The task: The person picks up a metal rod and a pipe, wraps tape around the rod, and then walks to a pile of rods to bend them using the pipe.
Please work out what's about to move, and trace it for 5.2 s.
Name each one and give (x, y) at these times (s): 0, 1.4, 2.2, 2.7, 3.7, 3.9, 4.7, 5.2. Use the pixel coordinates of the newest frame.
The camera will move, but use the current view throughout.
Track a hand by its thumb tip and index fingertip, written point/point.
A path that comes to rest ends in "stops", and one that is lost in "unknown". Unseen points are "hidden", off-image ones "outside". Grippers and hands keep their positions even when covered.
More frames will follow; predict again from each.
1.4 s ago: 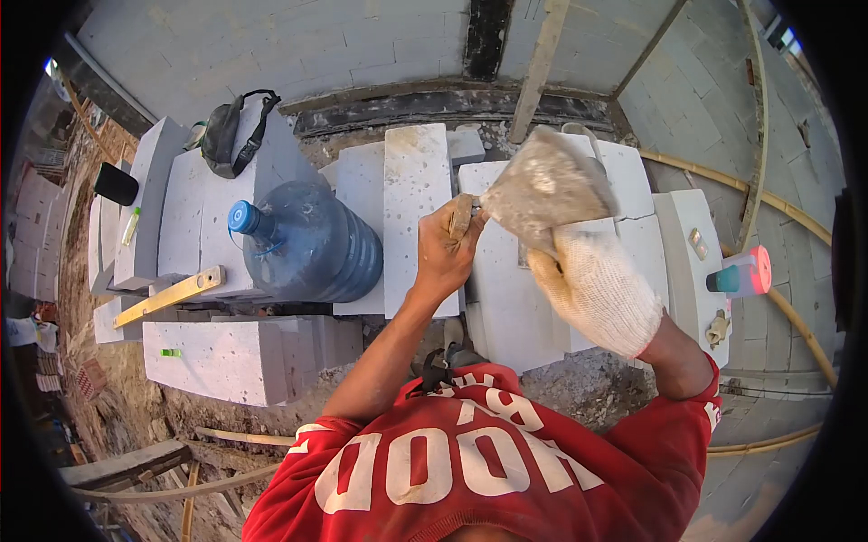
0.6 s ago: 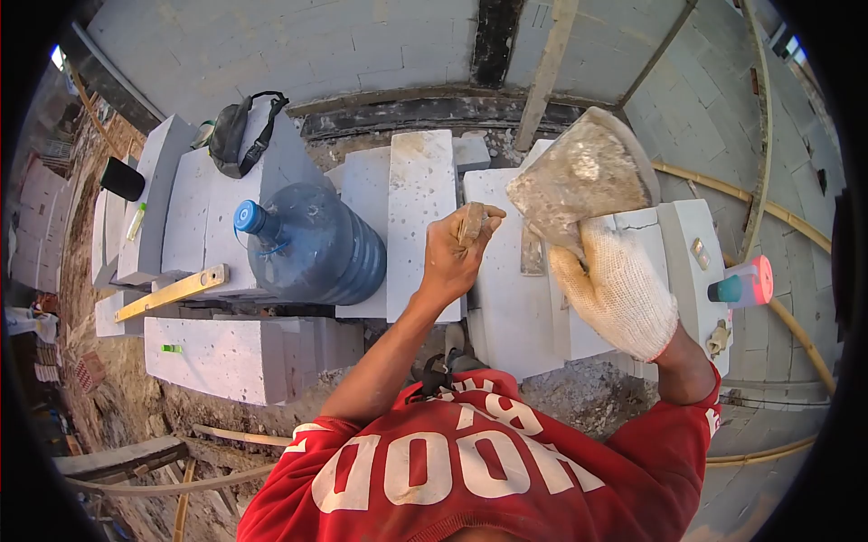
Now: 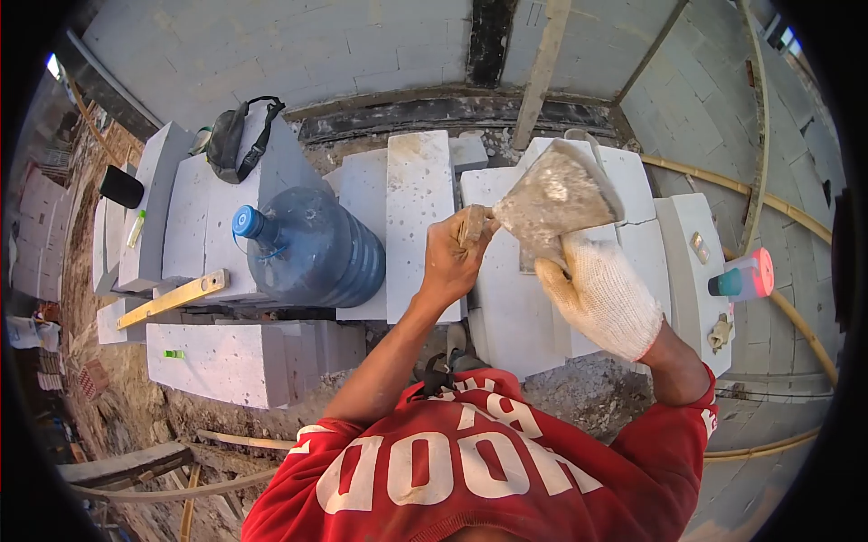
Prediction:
mortar-stained steel hatchet: (559, 203) (536, 232) (601, 197) (557, 218) (645, 280) (634, 308) stops
steel pipe rebar bender with hooked tip: (472, 228) (475, 233) (479, 233) (481, 235) (419, 260) (427, 276) (333, 340) (288, 397)
left hand: (496, 222)/(495, 222) (501, 229)/(503, 225) (496, 231)/(500, 230) (498, 229)/(504, 222) (345, 198)/(386, 181) (341, 212)/(382, 191) (238, 310)/(265, 297) (199, 369)/(221, 391)
right hand: (548, 269)/(563, 266) (546, 271)/(557, 265) (549, 270)/(560, 263) (542, 274)/(556, 268) (644, 291)/(656, 287) (514, 306)/(525, 282) (397, 380)/(406, 374) (378, 418)/(391, 414)

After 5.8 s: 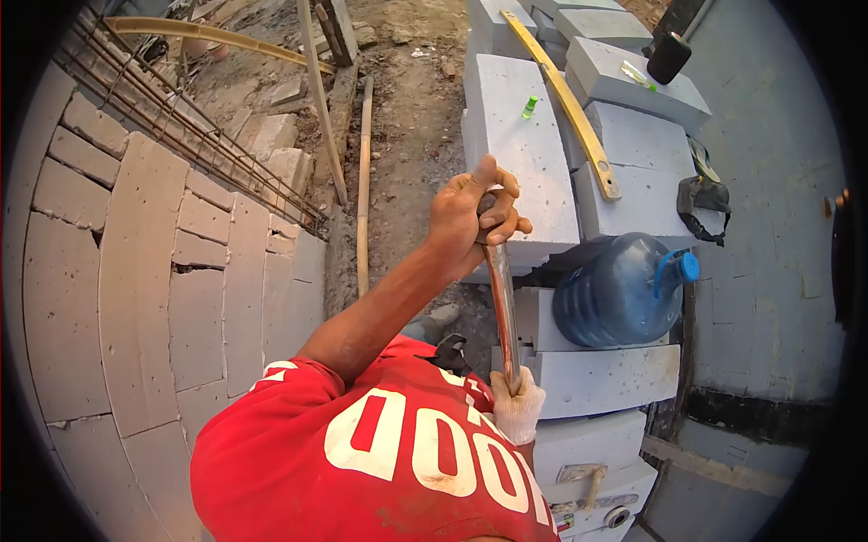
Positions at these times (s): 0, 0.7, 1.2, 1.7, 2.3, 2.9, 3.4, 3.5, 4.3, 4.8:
steel pipe rebar bender with hooked tip: (502, 295) (365, 206) (349, 82) (403, 50) (446, 3) outside outside outside outside outside
left hand: (480, 153)/(509, 196) (314, 150)/(339, 147) (320, 38)/(330, 44) (378, 31)/(378, 37) (327, 84)/(328, 88) outside outside outside outside outside
right hand: (497, 373)/(504, 375) (411, 264)/(425, 268) (374, 131)/(383, 130) (401, 64)/(407, 67) (438, 5)/(442, 7) outside outside outside outside outside

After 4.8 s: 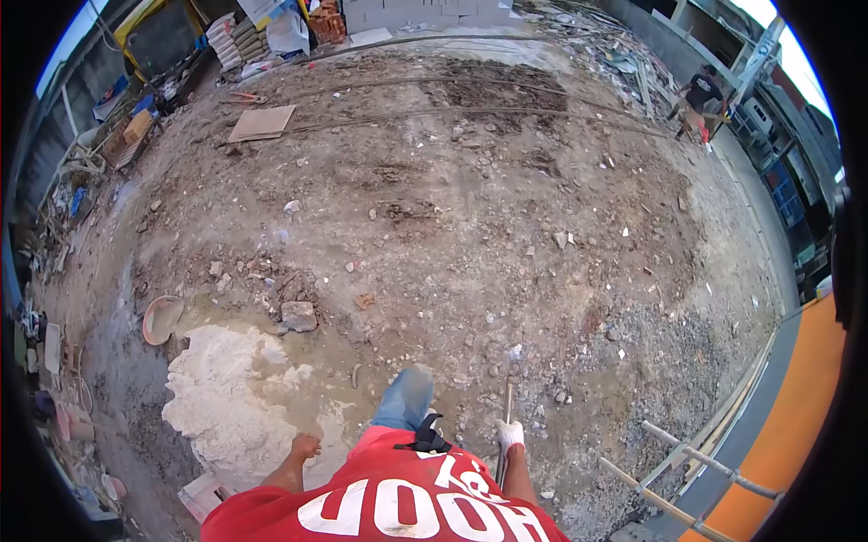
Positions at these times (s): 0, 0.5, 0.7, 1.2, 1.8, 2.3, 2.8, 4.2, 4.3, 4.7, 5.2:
steel pipe rebar bender with hooked tip: (506, 431) (530, 273) (533, 221) (531, 134) hidden hidden (442, 23) (465, 15) (462, 17) (441, 23) (447, 23)
left hand: (320, 437)/(321, 442) (371, 258)/(369, 261) (444, 128)/(443, 130) (414, 156)/(412, 162) (404, 57)/(404, 60) outside (398, 6)/(397, 9) (449, 27)/(448, 28) (451, 32)/(450, 33) (460, 47)/(459, 48) (465, 34)/(465, 36)
right hand: (495, 423)/(497, 429) (494, 309)/(499, 315) (489, 249)/(494, 255) (519, 130)/(522, 133) (476, 109)/(481, 114) (453, 72)/(459, 78) (439, 22)/(442, 25) (464, 14)/(463, 15) (462, 16)/(461, 17) (441, 22)/(440, 22) (447, 21)/(446, 23)

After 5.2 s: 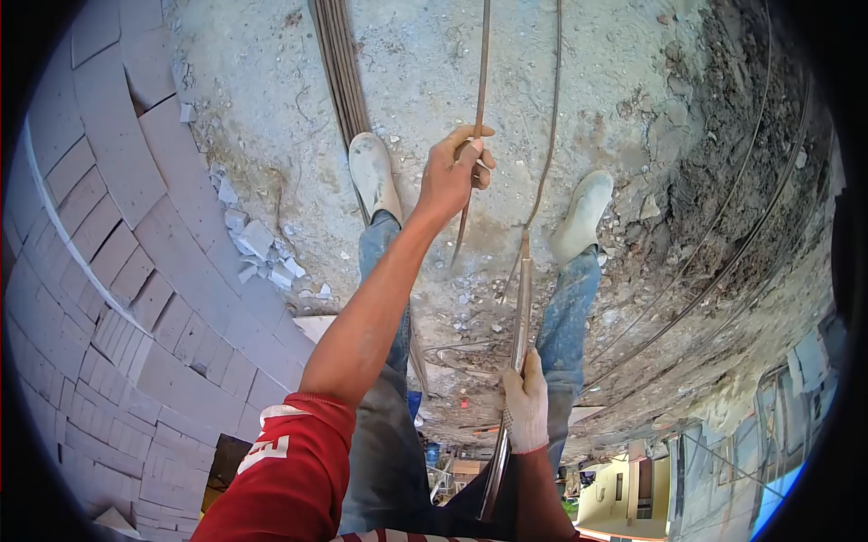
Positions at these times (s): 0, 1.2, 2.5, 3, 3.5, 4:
steel pipe rebar bender with hooked tip: (518, 359) (534, 292) (577, 235) (483, 300) (720, 229) hidden
short bent rusty rebar rod: (480, 115) (470, 121) (482, 99) (296, 107) (73, 148) (830, 290)
left hand: (478, 143)/(490, 139) (463, 191)/(466, 206) (463, 183)/(462, 203) (362, 228)/(386, 272) unknown
right hand: (507, 370)/(514, 362) (526, 306)/(534, 258) (551, 224)/(555, 224) (457, 302)/(464, 282) (675, 235)/(675, 234) unknown

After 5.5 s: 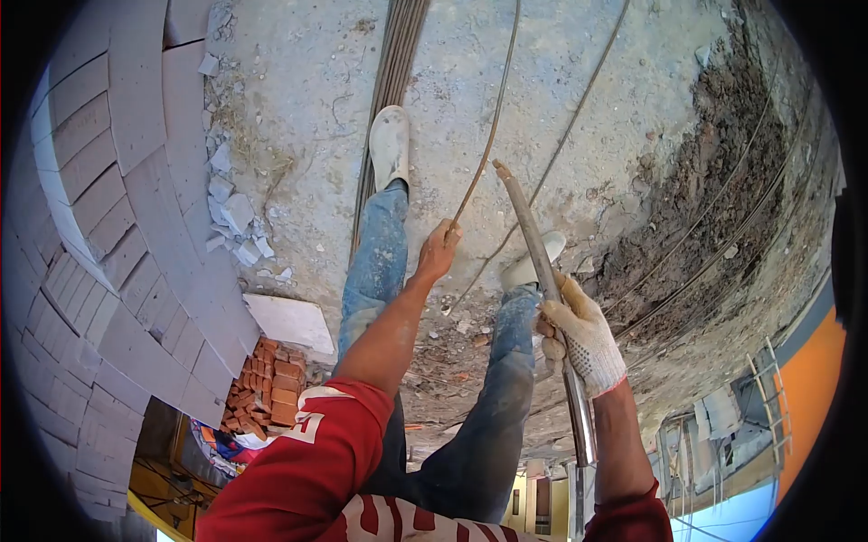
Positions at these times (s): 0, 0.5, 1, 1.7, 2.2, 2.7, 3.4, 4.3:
steel pipe rebar bender with hooked tip: (549, 291) (553, 224) (511, 243) (515, 248) (482, 249) (469, 238) (447, 216) (454, 222)
short bent rusty rebar rod: (492, 133) (491, 123) (511, 127) (496, 129) (459, 123) (459, 123) (459, 123) (457, 132)
left hand: (458, 228)/(456, 232) (439, 206)/(438, 212) (454, 213)/(453, 212) (441, 211)/(442, 209) (503, 210)/(505, 224) (489, 217)/(485, 224) (462, 218)/(455, 221) (437, 161)/(431, 158)
right hand: (547, 303)/(545, 274) (542, 221)/(532, 207) (508, 295)/(519, 266) (512, 309)/(520, 275) (466, 296)/(476, 269) (440, 327)/(447, 328) (426, 305)/(434, 301) (436, 307)/(444, 303)

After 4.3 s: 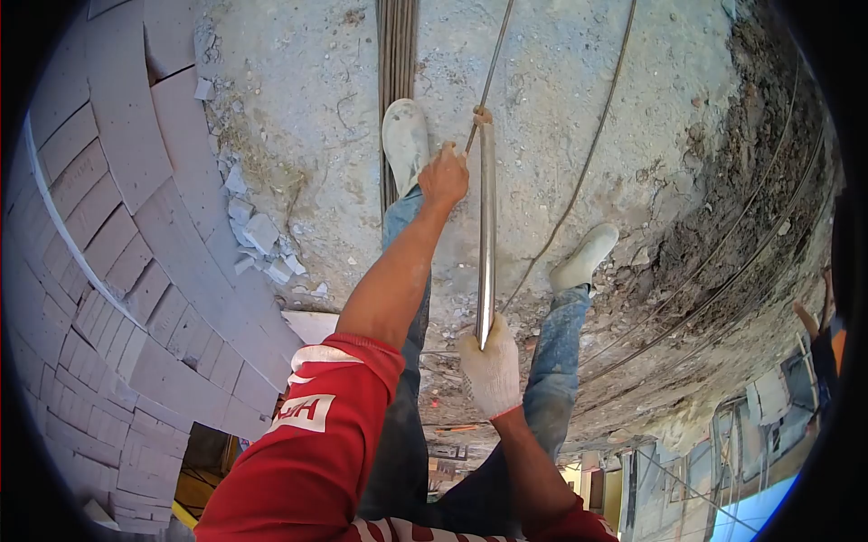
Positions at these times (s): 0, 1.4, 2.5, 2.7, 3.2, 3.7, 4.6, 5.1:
steel pipe rebar bender with hooked tip: (487, 230) hidden hidden outside outside hidden hidden hidden
left hand: (461, 156)/(454, 153) outside outside outside outside outside outside outside

